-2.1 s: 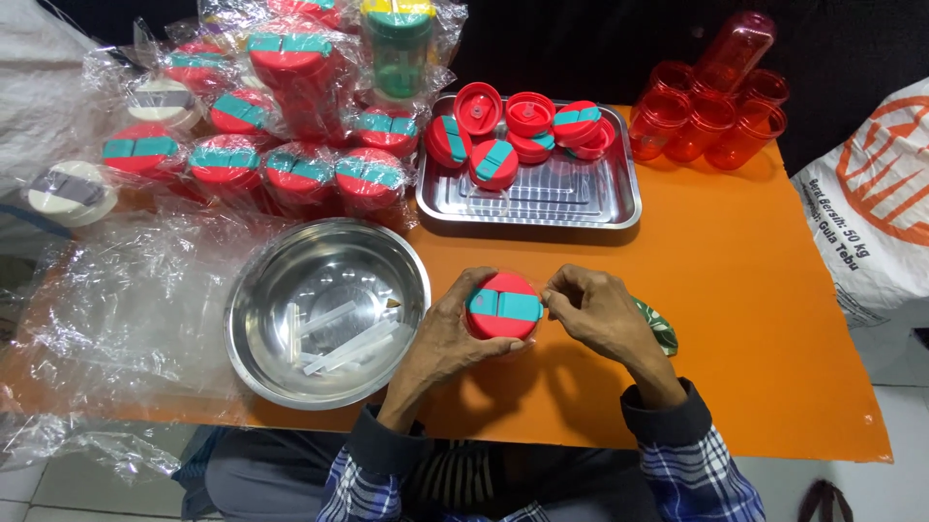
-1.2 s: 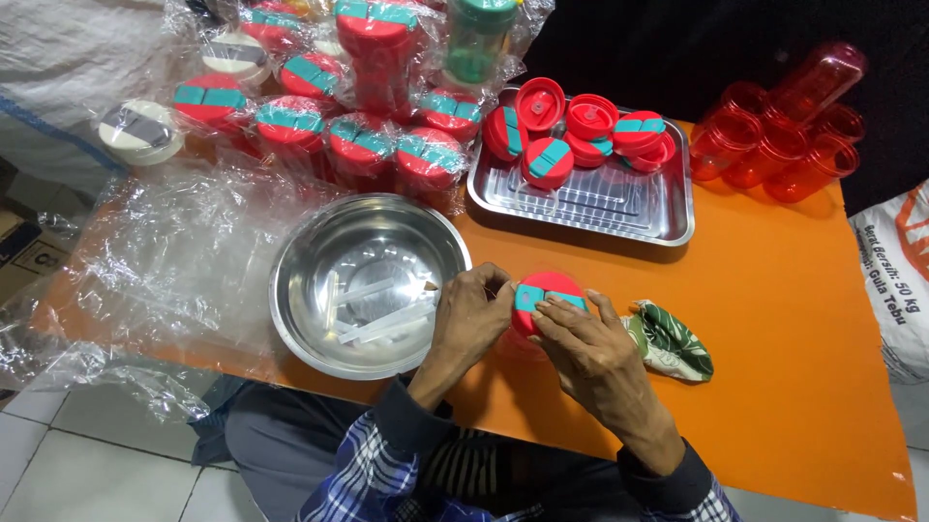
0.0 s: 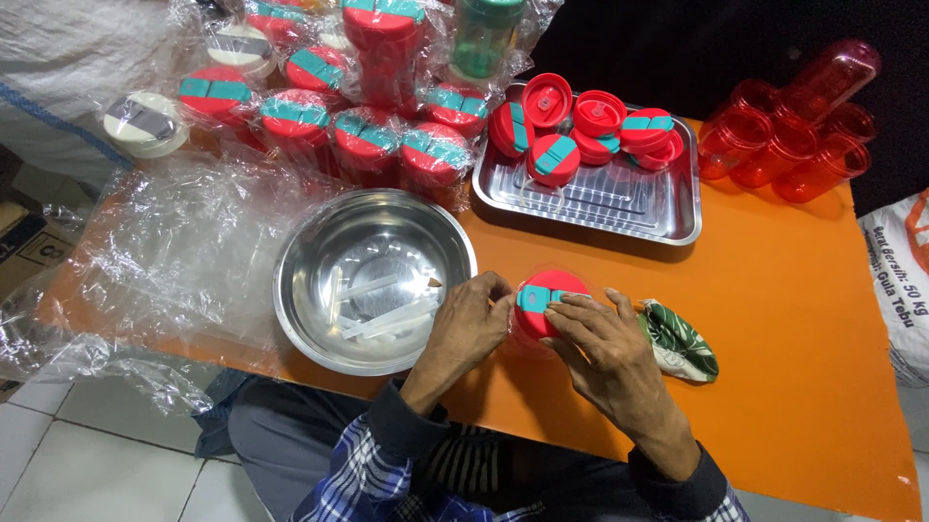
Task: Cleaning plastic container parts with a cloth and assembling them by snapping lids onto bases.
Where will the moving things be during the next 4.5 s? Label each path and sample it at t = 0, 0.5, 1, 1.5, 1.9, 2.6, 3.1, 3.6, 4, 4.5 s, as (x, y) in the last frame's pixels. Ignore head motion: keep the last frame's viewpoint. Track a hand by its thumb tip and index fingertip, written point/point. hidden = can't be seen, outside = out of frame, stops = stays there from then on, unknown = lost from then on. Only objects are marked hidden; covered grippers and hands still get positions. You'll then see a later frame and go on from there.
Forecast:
left hand: (506, 296)/(509, 302) (510, 299)/(517, 301) (505, 298)/(509, 303) (538, 283)/(528, 283) (565, 303)/(544, 277) (565, 290)/(538, 266) (569, 288)/(550, 270) (571, 289)/(555, 274) (567, 291)/(538, 263) (533, 278)/(509, 259)
right hand: (548, 341)/(546, 315) (549, 339)/(545, 312) (552, 333)/(545, 316) (546, 344)/(554, 300) (594, 299)/(584, 294) (602, 287)/(603, 302) (594, 317)/(583, 325) (599, 320)/(591, 330) (599, 295)/(598, 303) (596, 306)/(625, 285)

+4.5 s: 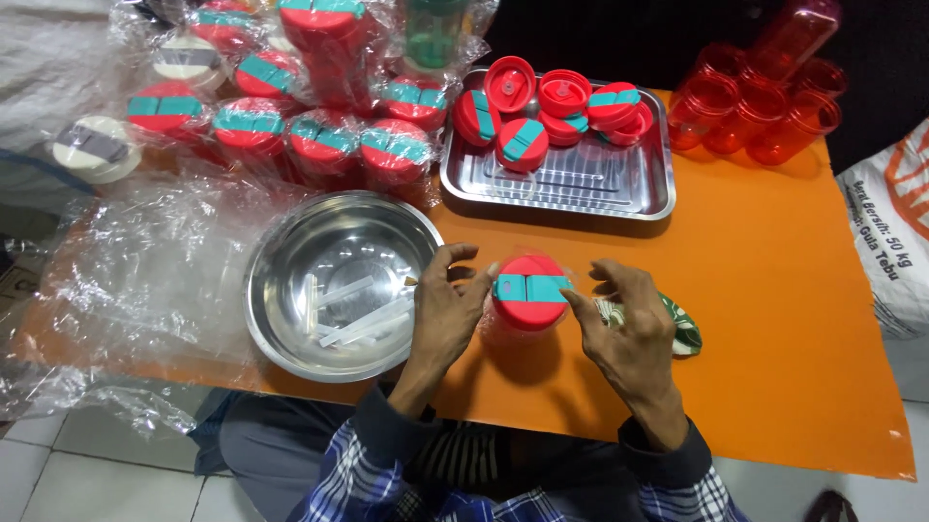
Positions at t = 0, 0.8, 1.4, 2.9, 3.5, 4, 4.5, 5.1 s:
left hand: (501, 268)/(478, 250) (494, 307)/(493, 301) (494, 305)/(496, 304) (492, 297)/(491, 300) (486, 287)/(488, 290) (512, 337)/(528, 285) (504, 333)/(531, 276) (516, 327)/(522, 257)
right hand: (565, 290)/(592, 266) (513, 321)/(513, 296) (512, 317)/(514, 297) (517, 317)/(523, 301) (531, 341)/(516, 281) (519, 331)/(507, 291) (517, 337)/(503, 280) (513, 342)/(501, 282)

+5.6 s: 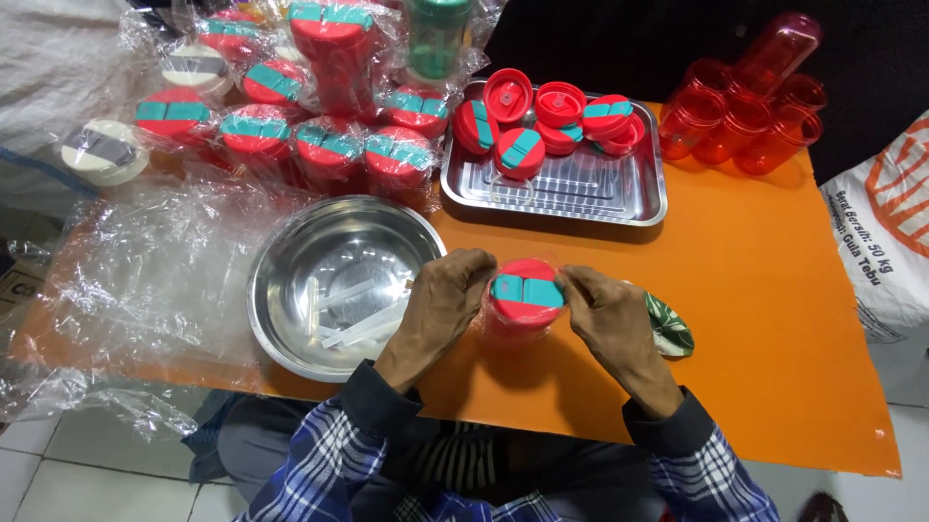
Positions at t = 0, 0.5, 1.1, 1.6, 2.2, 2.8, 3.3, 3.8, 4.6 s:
clear plastic bag: (523, 302) (524, 285) (528, 278) (535, 284) (526, 285) stops
left hand: (494, 270)/(501, 269) (491, 237)/(499, 234) (505, 247)/(496, 222) (497, 242)/(505, 234) (497, 302)/(494, 274) (487, 279)/(484, 280) (483, 273)/(485, 273) (508, 310)/(459, 174) (526, 302)/(498, 212)
right hand: (558, 280)/(558, 272) (588, 253)/(581, 254) (596, 251)/(595, 247) (616, 254)/(611, 253) (579, 303)/(579, 280) (607, 284)/(596, 285) (607, 276)/(591, 276) (609, 312)/(662, 178) (539, 311)/(571, 221)

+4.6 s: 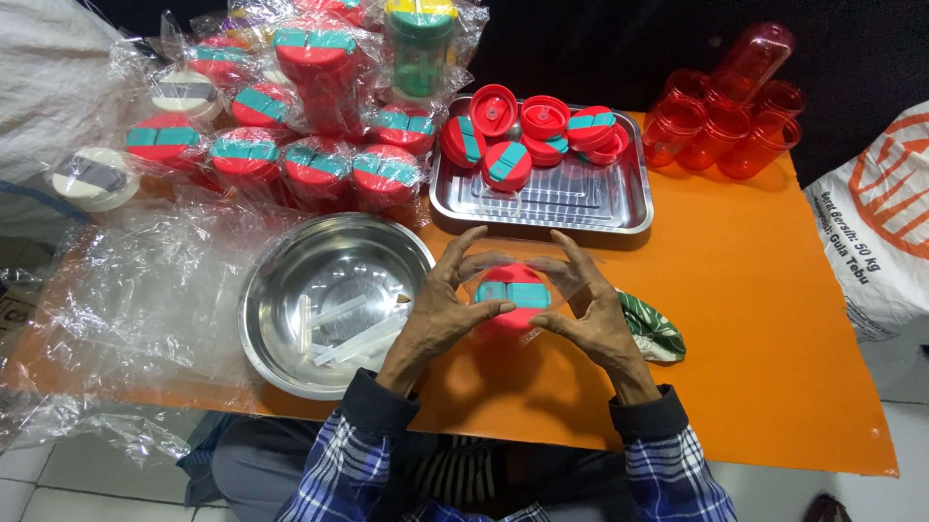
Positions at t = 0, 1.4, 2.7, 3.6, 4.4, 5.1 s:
clear plastic bag: (511, 297) (511, 303) (526, 304) (518, 302) (517, 289) (523, 281)
left hand: (514, 313)/(484, 225) (509, 298)/(505, 281) (509, 331)/(500, 312) (503, 338)/(513, 274) (518, 329)/(499, 261) (528, 323)/(480, 278)
right hand: (528, 322)/(556, 232) (534, 299)/(527, 292) (621, 298)/(576, 269) (545, 323)/(540, 329) (575, 310)/(589, 284) (502, 320)/(552, 264)

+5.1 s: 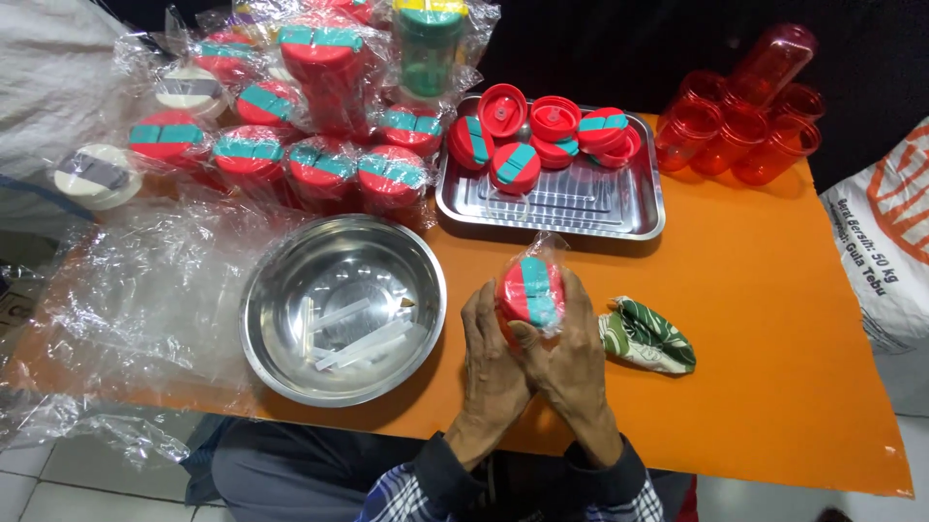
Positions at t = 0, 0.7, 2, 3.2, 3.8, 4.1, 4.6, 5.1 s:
red tumbler with red and teal lid: (531, 296) (550, 313) (539, 308) (410, 66) (408, 64) stops
clear plastic bag: (534, 289) (550, 310) (540, 308) (410, 66) (409, 65) stops
left hand: (539, 331)/(490, 283) (521, 360)/(555, 273) (508, 328)/(529, 264) (400, 48)/(386, 35) (392, 34)/(383, 27) (389, 52)/(380, 26) (394, 51)/(381, 24) (401, 51)/(379, 16)
right hand: (512, 328)/(564, 271) (529, 347)/(557, 270) (521, 342)/(538, 271) (389, 106)/(419, 21) (393, 111)/(407, 33) (390, 108)/(403, 30) (394, 95)/(416, 28) (390, 100)/(417, 16)

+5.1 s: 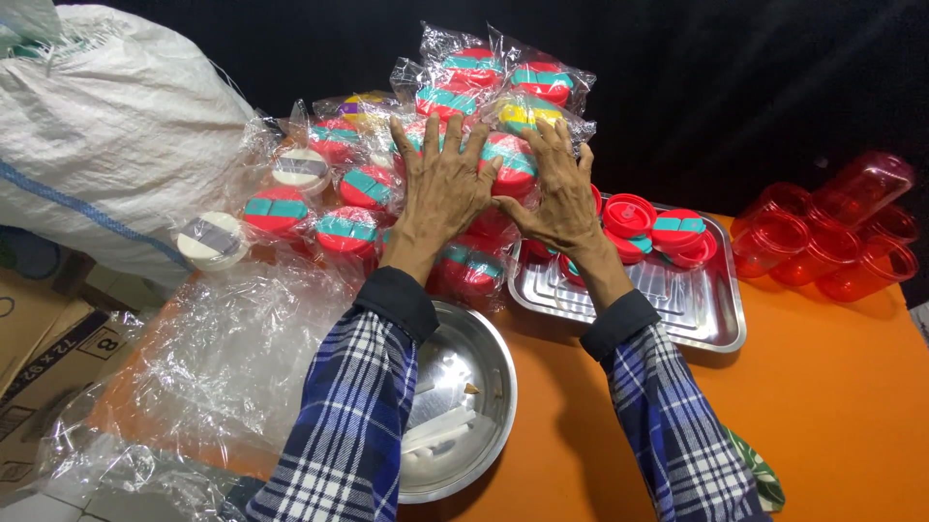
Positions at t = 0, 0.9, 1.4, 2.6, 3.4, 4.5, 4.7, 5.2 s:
translucent red cup: (861, 190) (861, 190) (861, 190) (861, 190) (868, 174) (656, 357) (622, 362) (609, 368)
left hand: (501, 161)/(483, 128) (519, 191)/(489, 145) (601, 306)/(587, 303) (742, 349)/(779, 304) (741, 266)/(790, 224) (711, 390)/(651, 308) (663, 396)/(615, 324) (642, 409)/(600, 337)
right hand: (484, 202)/(519, 132) (505, 233)/(565, 138) (608, 294)/(618, 303) (766, 331)/(787, 297) (823, 174)/outside (720, 347)/(673, 335) (685, 416)/(717, 391) (699, 475)/(675, 440)

